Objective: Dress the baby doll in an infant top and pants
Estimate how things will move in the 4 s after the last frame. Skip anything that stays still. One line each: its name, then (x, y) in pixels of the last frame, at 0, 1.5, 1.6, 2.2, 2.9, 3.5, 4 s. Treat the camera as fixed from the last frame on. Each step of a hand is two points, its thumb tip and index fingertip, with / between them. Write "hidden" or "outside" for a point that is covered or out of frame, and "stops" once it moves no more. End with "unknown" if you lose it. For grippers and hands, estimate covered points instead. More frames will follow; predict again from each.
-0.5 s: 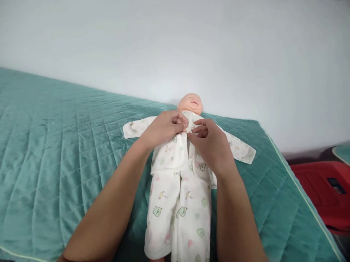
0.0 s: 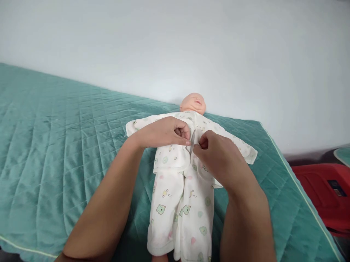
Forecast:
left hand: (191, 143)/(186, 144) (192, 142)/(192, 138) (194, 140)/(193, 138) (187, 140)/(194, 135) (176, 125)/(182, 124) (159, 126)/(166, 113) (141, 126)/(138, 116)
right hand: (200, 147)/(204, 150) (196, 129)/(196, 138) (197, 128)/(196, 137) (196, 129)/(196, 137) (211, 124)/(213, 119) (208, 126)/(208, 120) (209, 128)/(210, 122)

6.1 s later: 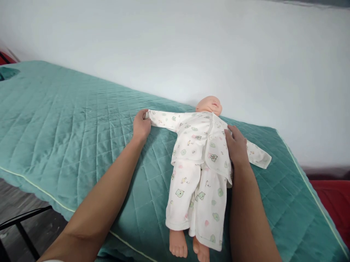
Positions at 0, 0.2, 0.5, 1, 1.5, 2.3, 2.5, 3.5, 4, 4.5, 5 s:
white printed infant pants: (198, 199) (198, 199) (198, 199) (198, 199) (198, 199) (198, 199) (198, 199) (198, 199) (198, 199) (198, 199) (190, 190)
left hand: (149, 120)/(149, 109) (149, 119)/(150, 110) (150, 118)/(149, 112) (152, 124)/(156, 116) (187, 162)/(191, 159) (198, 162)/(202, 157) (196, 161)/(201, 162) (189, 160)/(187, 164) (180, 150)/(176, 159) (165, 197)/(167, 198) (162, 223)/(170, 223)
right hand: (225, 130)/(225, 125) (226, 130)/(226, 125) (237, 140)/(241, 134) (242, 151)/(248, 141) (210, 168)/(210, 158) (214, 163)/(211, 157) (211, 163)/(209, 159) (208, 167)/(204, 164) (221, 170)/(217, 169) (188, 206)/(193, 211) (182, 226)/(190, 232)

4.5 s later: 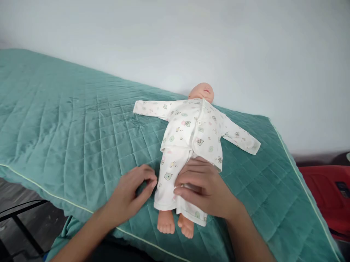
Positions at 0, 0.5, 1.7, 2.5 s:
white printed infant pants: (178, 176) (178, 173) (185, 175) (184, 184)
left hand: (154, 181)/(156, 182) (151, 206)/(159, 205) (204, 223)/(202, 218) (203, 243)/(200, 241)
right hand: (174, 186)/(180, 191) (170, 206)/(177, 212) (228, 155)/(218, 162) (235, 146)/(226, 155)

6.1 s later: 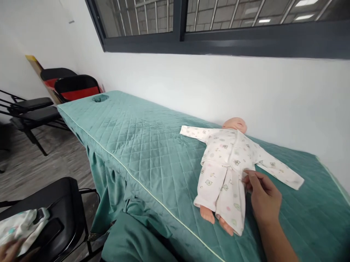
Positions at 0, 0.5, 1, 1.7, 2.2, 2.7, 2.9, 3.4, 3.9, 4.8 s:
white printed infant top: (230, 150) (230, 150) (230, 150) (230, 150) (231, 156) (227, 157) (228, 157) (229, 156) stops
white baby garment with teal print: hidden hidden (146, 180) outside (334, 241) stops
right hand: (250, 172)/(246, 173) (264, 222)/(260, 224) (153, 225)/(182, 182) (322, 231)/(325, 214) (243, 140)/(245, 135) (238, 137)/(235, 132) (238, 137)/(235, 132) (245, 144)/(241, 140) (242, 145)/(244, 140) (241, 153)/(237, 152)

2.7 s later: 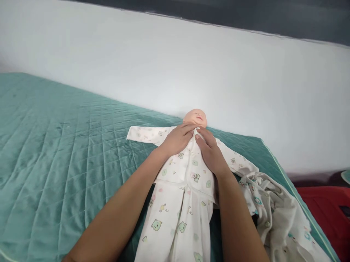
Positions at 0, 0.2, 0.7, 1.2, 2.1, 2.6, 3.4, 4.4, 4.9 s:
white printed infant top: (188, 161) (189, 161) (189, 161) (188, 161) (187, 161) (187, 160) (189, 160) (187, 156) (176, 156)
left hand: (194, 130)/(205, 128) (193, 131)/(203, 128) (197, 136)/(201, 139) (196, 140)/(199, 140) (192, 155)/(195, 158) (192, 155)/(196, 155) (191, 155)/(196, 154) (186, 149)/(183, 147) (171, 133)/(168, 140)
right hand: (196, 135)/(194, 128) (197, 136)/(194, 128) (204, 146)/(200, 140) (202, 146)/(203, 140) (200, 161)/(195, 159) (198, 160)/(193, 157) (194, 162)/(195, 159) (216, 152)/(218, 156) (222, 155)/(227, 150)

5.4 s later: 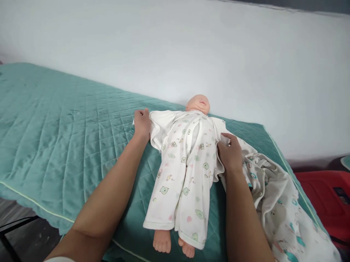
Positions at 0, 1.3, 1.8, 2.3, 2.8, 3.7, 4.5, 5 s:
baby doll: (189, 157) (186, 155) (196, 158) (194, 159) (194, 157) (187, 158) (180, 156) (176, 155)
white printed infant top: (162, 127) (159, 138) (166, 136) (166, 136) (164, 144) (218, 148) (218, 145) (215, 146)
right hand: (222, 143)/(223, 135) (164, 120)/(161, 117) (175, 115)/(174, 112) (171, 115)/(171, 110) (211, 116)/(211, 112) (227, 132)/(225, 132) (233, 132)/(227, 132) (235, 133)/(235, 129)

